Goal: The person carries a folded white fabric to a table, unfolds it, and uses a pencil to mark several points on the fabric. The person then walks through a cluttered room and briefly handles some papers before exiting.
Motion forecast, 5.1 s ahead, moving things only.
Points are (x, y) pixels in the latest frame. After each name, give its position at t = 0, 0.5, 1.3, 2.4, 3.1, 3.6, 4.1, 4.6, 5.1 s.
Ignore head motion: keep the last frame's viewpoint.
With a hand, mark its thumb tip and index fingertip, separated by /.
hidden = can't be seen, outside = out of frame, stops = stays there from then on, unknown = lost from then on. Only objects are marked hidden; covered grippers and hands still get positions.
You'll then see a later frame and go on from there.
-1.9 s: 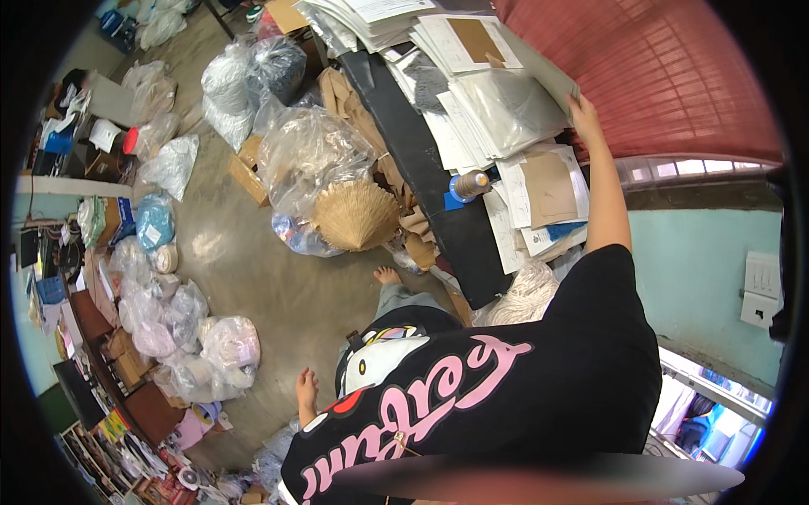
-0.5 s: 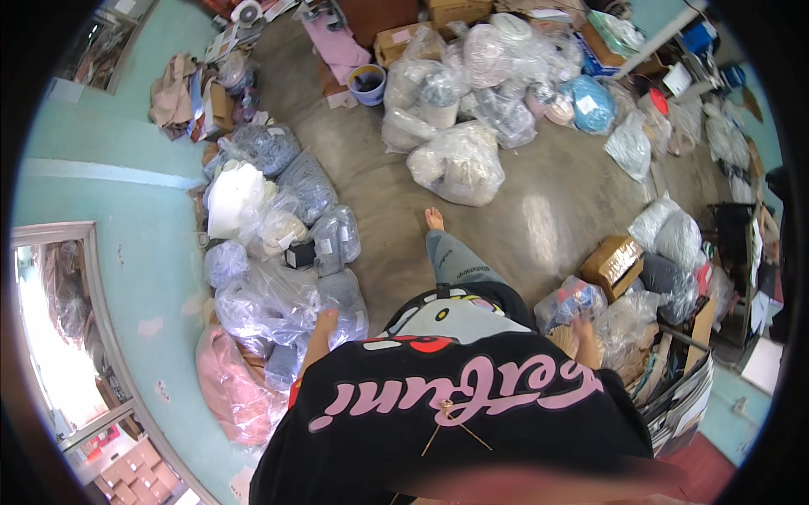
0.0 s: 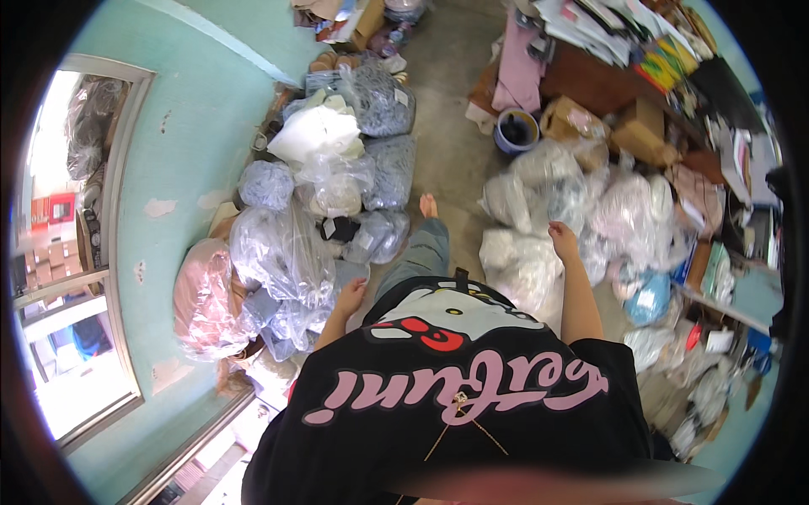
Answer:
left hand: (363, 287)/(364, 284) (342, 127)/(341, 128) outside/(375, 3) outside outside outside outside outside outside
right hand: (549, 231)/(549, 226) (536, 183)/(537, 185) (500, 26)/(502, 36) outside outside outside outside outside outside

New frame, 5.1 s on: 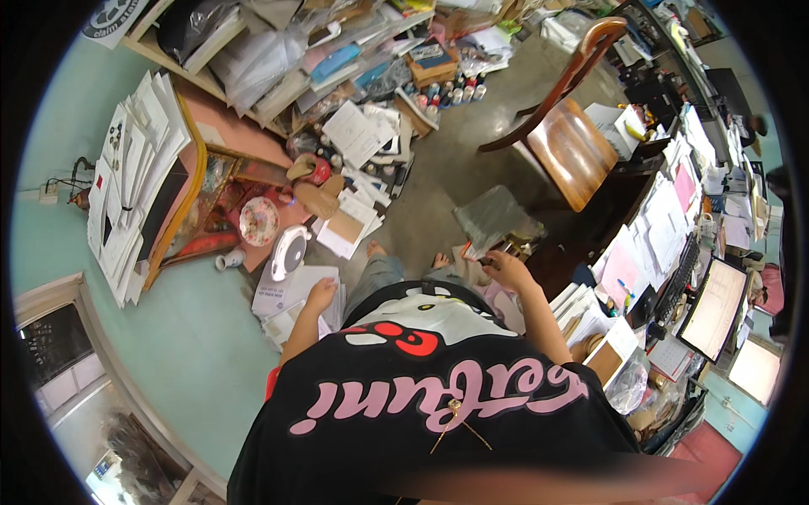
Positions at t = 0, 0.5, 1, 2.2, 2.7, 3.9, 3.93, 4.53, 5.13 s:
left hand: (335, 285)/(333, 280) (348, 267)/(345, 264) (367, 226)/(359, 226) (378, 202)/(378, 193) (379, 156)/(372, 136) (367, 266)/(358, 257) (368, 276)/(358, 264) (380, 287)/(375, 265) (388, 288)/(381, 269)
right hand: (483, 270)/(486, 255) (422, 281)/(439, 261) (390, 268)/(393, 265) (358, 252)/(358, 246) (358, 239)/(357, 234) (360, 232)/(362, 236) (363, 229)/(365, 232) (364, 226)/(365, 228) (402, 239)/(405, 241)

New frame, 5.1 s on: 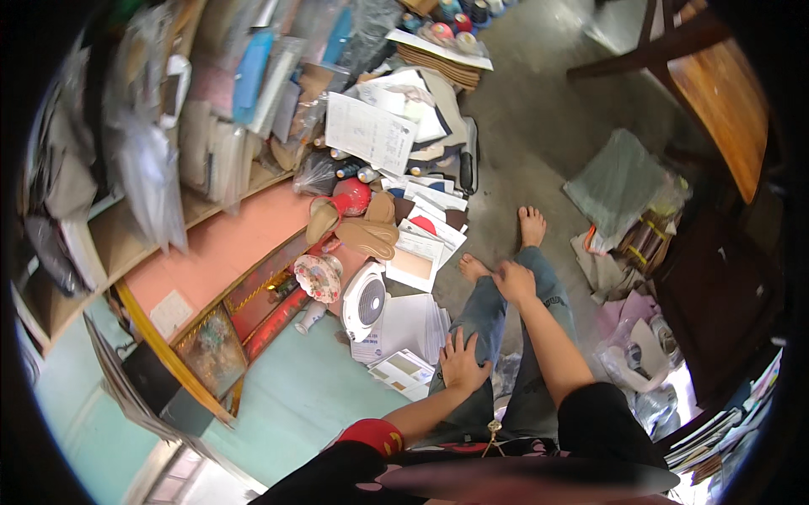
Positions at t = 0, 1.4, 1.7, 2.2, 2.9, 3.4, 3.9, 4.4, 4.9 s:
stack of white sample sheets with buttons and swatches: (116, 376) (116, 376) (116, 376) (116, 376) (115, 389) (120, 391) (108, 404) stops
left hand: (485, 362)/(473, 334) (477, 388)/(470, 377) (441, 428)/(445, 418) (146, 407)/(127, 414) (145, 424)/(121, 410) (147, 410)/(125, 395) (136, 435)/(120, 423) (136, 437)/(119, 427) (134, 421)/(122, 417)
right hand: (496, 276)/(502, 273) (539, 44)/(546, 43) (233, 236)/(238, 221) (127, 366)/(122, 341) (147, 377)/(137, 356) (150, 377)/(139, 361) (136, 392)/(126, 375) (148, 368)/(139, 353) (125, 425)/(114, 402)

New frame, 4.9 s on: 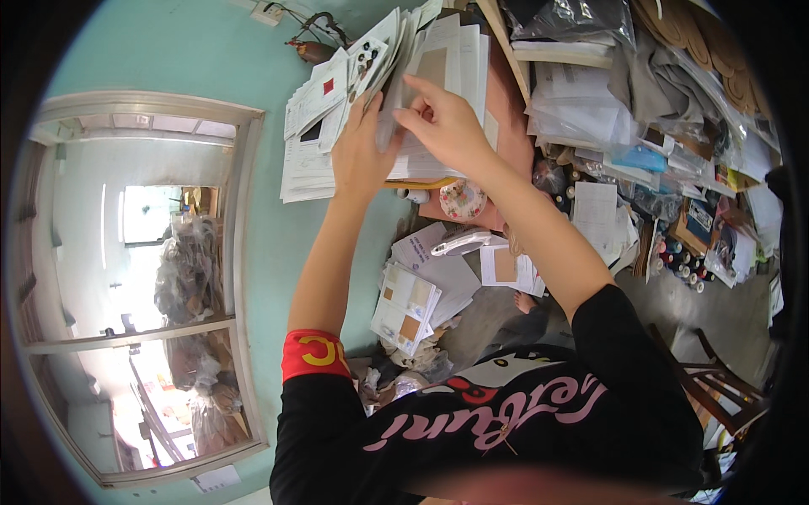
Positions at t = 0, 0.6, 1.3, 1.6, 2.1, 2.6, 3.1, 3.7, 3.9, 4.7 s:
stack of white sample sheets with buttons and swatches: (379, 66) (386, 66) (390, 64) (395, 61) (365, 75) (358, 67) (386, 81) (415, 82) stops
left hand: (395, 124)/(379, 96) (395, 124)/(384, 103) (383, 118)/(375, 106) (373, 114)/(370, 103) (340, 110)/(337, 99) (333, 105)/(326, 97) (395, 119)/(394, 102) (516, 344)/(508, 331) (512, 412)/(511, 411) (483, 419)/(481, 416)
right hand: (398, 117)/(406, 84) (412, 125)/(413, 95) (451, 119)/(463, 87) (405, 122)/(415, 87) (430, 109)/(459, 80) (356, 142)/(372, 95) (413, 147)/(416, 114) (632, 309)/(631, 305) (658, 294)/(657, 291) (544, 311)/(543, 301)

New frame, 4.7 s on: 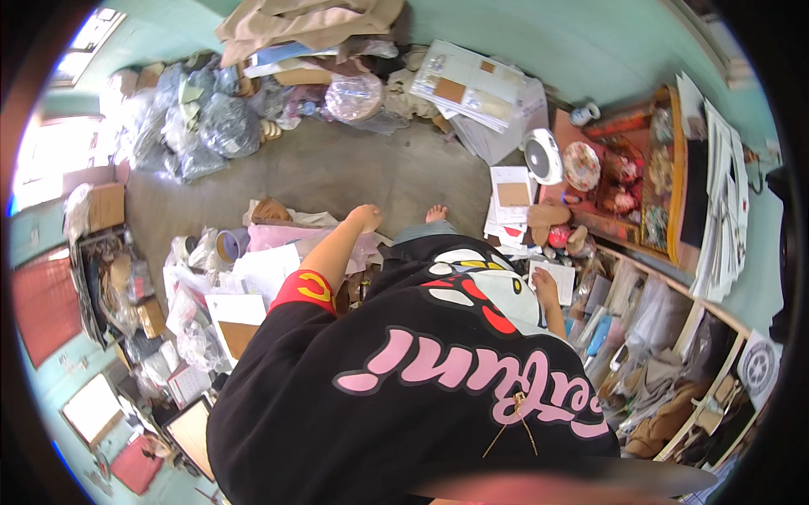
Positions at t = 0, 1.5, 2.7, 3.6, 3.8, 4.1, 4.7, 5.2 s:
left hand: (383, 220)/(378, 210) (395, 175)/(391, 174) (513, 240)/(516, 234) (543, 221)/(543, 218) (556, 242)/(555, 239) (560, 274)/(559, 270) (530, 290)/(530, 287) (549, 264)/(551, 261)
right hand: (531, 274)/(532, 267) (524, 288)/(529, 285) (453, 371)/(455, 367) (429, 349)/(426, 350) (415, 340)/(411, 341) (385, 301)/(379, 299) (392, 313)/(388, 314) (391, 232)/(384, 231)

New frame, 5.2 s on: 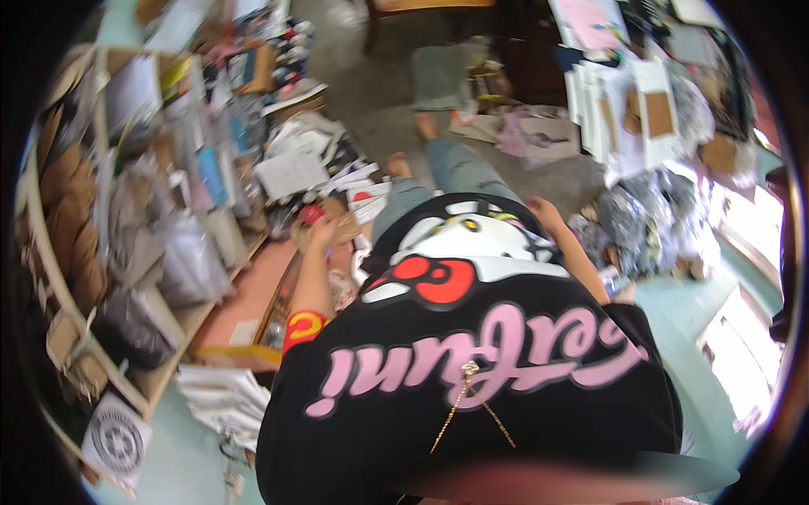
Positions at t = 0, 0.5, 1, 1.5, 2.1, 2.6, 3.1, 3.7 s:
left hand: (337, 218)/(331, 217) (356, 192)/(349, 187) (491, 175)/(482, 162) (600, 225)/(598, 216) (655, 203)/(653, 198) (665, 155)/(658, 148) (691, 121)/(685, 115) (705, 118)/(699, 114)
right hand: (527, 209)/(527, 201) (528, 211)/(528, 201) (526, 289)/(525, 286) (556, 270)/(554, 266) (602, 275)/(597, 273) (657, 235)/(654, 236) (680, 205)/(677, 204) (721, 175)/(719, 176)

